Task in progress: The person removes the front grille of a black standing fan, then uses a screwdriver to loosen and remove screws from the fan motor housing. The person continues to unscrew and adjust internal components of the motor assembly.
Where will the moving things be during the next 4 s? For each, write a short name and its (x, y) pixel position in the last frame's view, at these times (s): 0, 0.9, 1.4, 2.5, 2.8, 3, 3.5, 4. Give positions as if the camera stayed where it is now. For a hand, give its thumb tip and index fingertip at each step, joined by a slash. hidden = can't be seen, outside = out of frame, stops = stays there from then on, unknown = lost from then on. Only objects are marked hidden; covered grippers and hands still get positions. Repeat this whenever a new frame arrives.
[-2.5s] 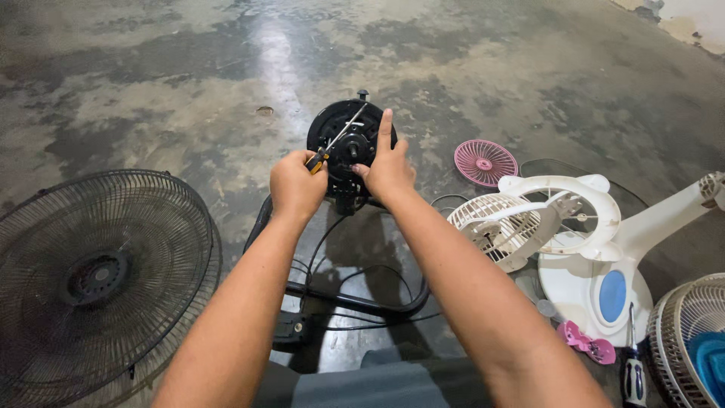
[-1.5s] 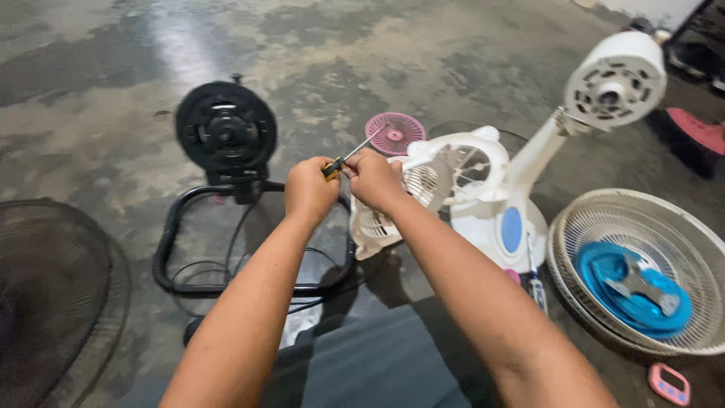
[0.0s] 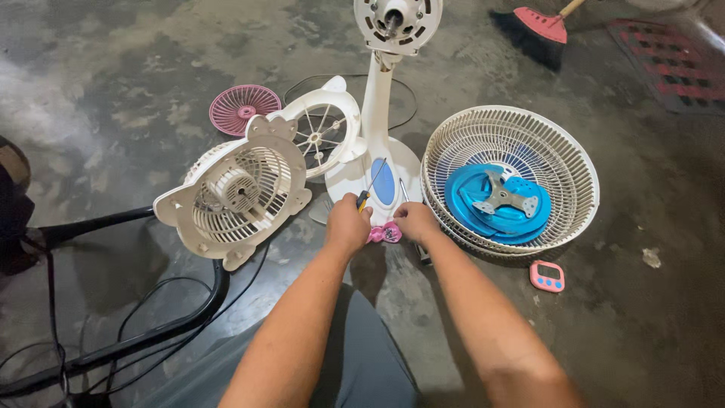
yellow and black screwdriver: (365, 195) (349, 197) (278, 171) (11, 232) outside outside outside outside
left hand: (369, 209)/(355, 202) (354, 210)/(341, 204) (285, 184)/(271, 182) (27, 245)/(5, 239) outside outside outside outside
right hand: (395, 222)/(398, 217) (381, 216)/(388, 198) (321, 167)/(340, 133) (36, 232)/(49, 222) outside/(3, 223) (4, 231)/outside (7, 246)/outside (12, 245)/outside

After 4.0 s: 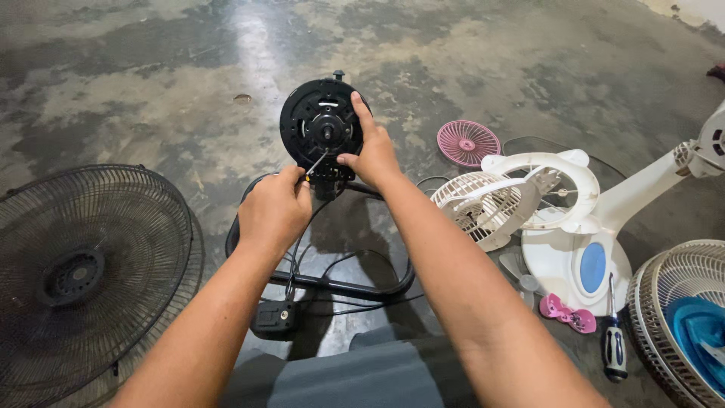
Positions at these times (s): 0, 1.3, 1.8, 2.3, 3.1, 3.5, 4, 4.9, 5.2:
yellow and black screwdriver: (308, 172) (315, 162) (313, 161) (313, 162) (315, 161) (316, 159) (318, 161) (318, 161) (325, 165)
left hand: (305, 183)/(301, 175) (308, 180)/(305, 181) (309, 159)/(296, 161) (297, 174)/(295, 171) (314, 181)/(309, 163) (315, 167)/(302, 170) (311, 172)/(312, 165) (333, 168)/(323, 154) (345, 166)/(321, 164)

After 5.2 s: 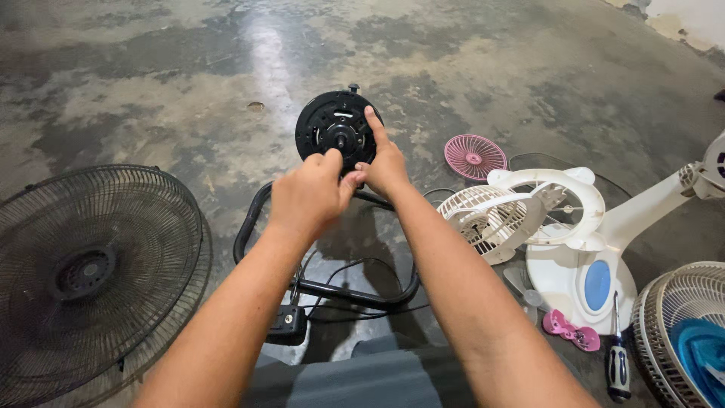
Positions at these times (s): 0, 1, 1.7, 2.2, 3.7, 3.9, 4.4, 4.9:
left hand: (357, 173)/(334, 171) (351, 174)/(340, 173) (345, 179)/(325, 171) (354, 186)/(339, 170) (347, 170)/(318, 171) (355, 191)/(346, 175) (343, 180)/(343, 173) (337, 181)/(325, 165)

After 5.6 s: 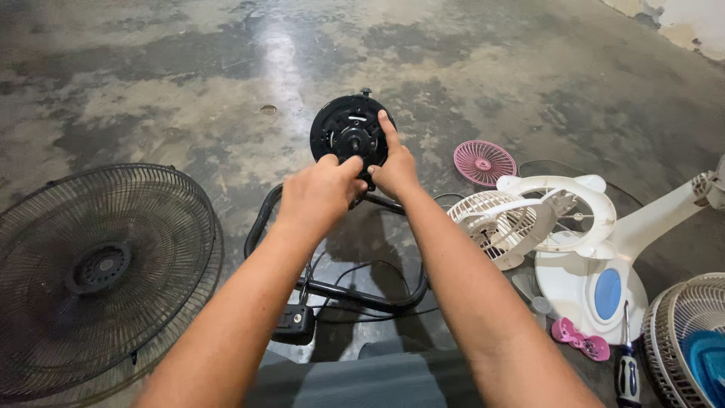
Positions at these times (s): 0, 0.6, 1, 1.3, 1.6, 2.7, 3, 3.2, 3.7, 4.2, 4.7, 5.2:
yellow and black screwdriver: (351, 175) (347, 171) (348, 171) (346, 171) (340, 174) (297, 140) (299, 130) (308, 130) stops
left hand: (365, 185)/(351, 173) (355, 177)/(334, 179) (358, 185)/(328, 177) (334, 191)/(332, 188) (336, 182)/(322, 189) (309, 165)/(285, 163) (312, 151)/(299, 143) (323, 145)/(304, 115) (322, 144)/(304, 116) (322, 147)/(305, 122) stops
right hand: (369, 171)/(384, 112) (369, 171)/(384, 111) (371, 171)/(386, 112) (371, 171)/(384, 112) (372, 171)/(386, 113) (371, 170)/(386, 112) (367, 172)/(381, 113) (366, 178)/(380, 119) (366, 172)/(371, 148) (346, 168)/(352, 169) (347, 167)/(351, 166) (346, 164)/(350, 162)

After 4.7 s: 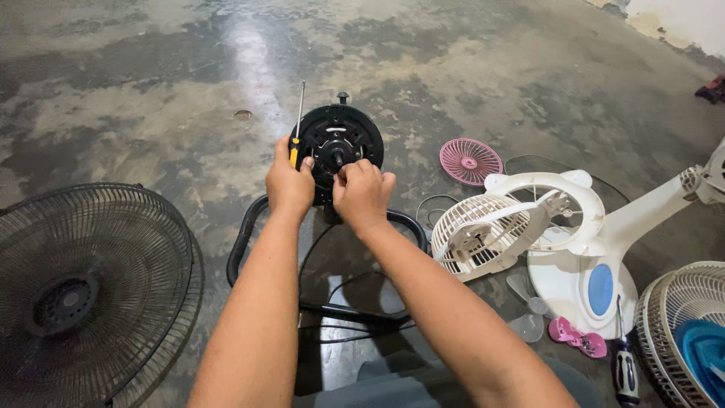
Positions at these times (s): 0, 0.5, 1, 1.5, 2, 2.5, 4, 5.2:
yellow and black screwdriver: (296, 141) (295, 141) (294, 141) (293, 142) (296, 152) (302, 176) (333, 182) (340, 184)
left hand: (309, 160)/(289, 135) (309, 160)/(289, 135) (308, 158)/(287, 134) (306, 159)/(286, 134) (310, 169)/(281, 137) (302, 183)/(290, 182) (319, 197)/(319, 195) (343, 192)/(331, 195)
right hand: (338, 179)/(342, 177) (337, 175)/(341, 174) (334, 174)/(340, 172) (350, 173)/(367, 138) (356, 171)/(385, 129) stops

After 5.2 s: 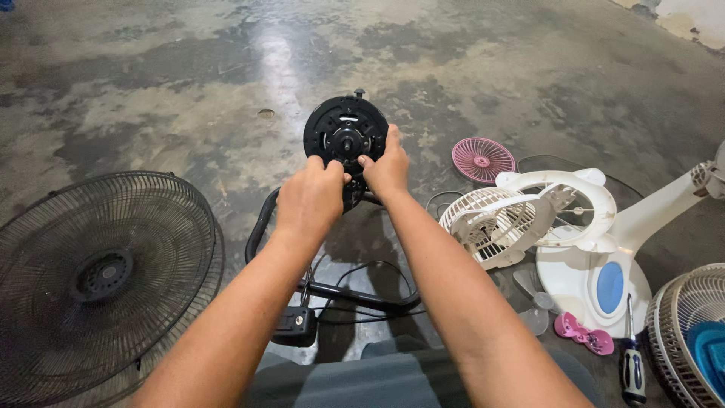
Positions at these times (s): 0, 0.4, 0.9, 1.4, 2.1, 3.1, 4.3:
yellow and black screwdriver: (341, 170) (344, 166) (344, 166) (340, 168) (341, 167) (335, 173) (440, 181)
left hand: (344, 177)/(333, 181) (333, 184)/(336, 175) (343, 182)/(335, 184) (328, 188)/(328, 184) (342, 185)/(330, 176) (336, 187)/(323, 182) (438, 200)/(423, 185)
right hand: (362, 158)/(394, 122) (363, 160)/(392, 125) (363, 159)/(388, 126) (363, 159)/(389, 126) (365, 160)/(394, 124) (355, 166)/(356, 164) (468, 188)/(475, 181)

